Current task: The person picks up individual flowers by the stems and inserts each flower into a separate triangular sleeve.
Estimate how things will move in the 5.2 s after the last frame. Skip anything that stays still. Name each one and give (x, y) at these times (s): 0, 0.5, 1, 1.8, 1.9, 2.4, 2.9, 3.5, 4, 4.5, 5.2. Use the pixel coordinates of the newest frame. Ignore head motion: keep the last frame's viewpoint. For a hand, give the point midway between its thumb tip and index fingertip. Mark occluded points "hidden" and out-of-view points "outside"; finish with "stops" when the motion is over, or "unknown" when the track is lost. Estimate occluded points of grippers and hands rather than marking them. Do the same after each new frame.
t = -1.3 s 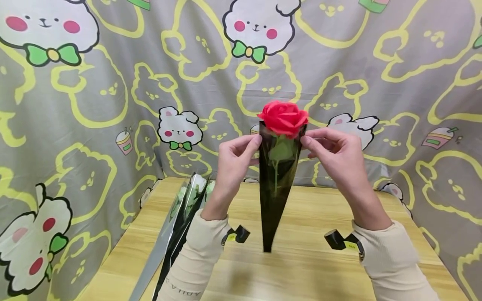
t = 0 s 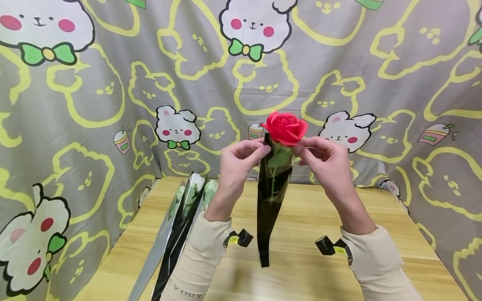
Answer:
red rose with green stem: (284, 139) (275, 136) (282, 139) (273, 137) (273, 136) (274, 135) (274, 142) (263, 148) (268, 148) (270, 145) (273, 137)
black translucent triangular sleeve: (273, 190) (270, 190) (271, 193) (269, 189) (268, 188) (265, 183) (264, 185) (266, 197) (281, 197) (265, 190) (267, 178)
left hand: (267, 148) (258, 145) (267, 150) (253, 145) (252, 143) (254, 138) (257, 139) (255, 139) (252, 150) (253, 146) (255, 130)
right hand: (297, 146) (294, 150) (289, 147) (296, 149) (296, 148) (292, 144) (290, 142) (283, 149) (291, 146) (292, 147) (296, 132)

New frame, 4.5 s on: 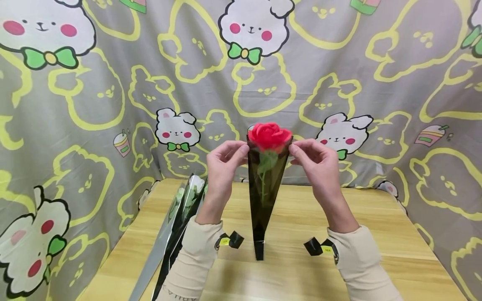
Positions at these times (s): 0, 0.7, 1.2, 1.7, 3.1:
black translucent triangular sleeve: (264, 191) (266, 179) (267, 178) (271, 175) hidden
left hand: (252, 147) (254, 131) (254, 131) (258, 129) unknown
right hand: (290, 148) (294, 133) stops

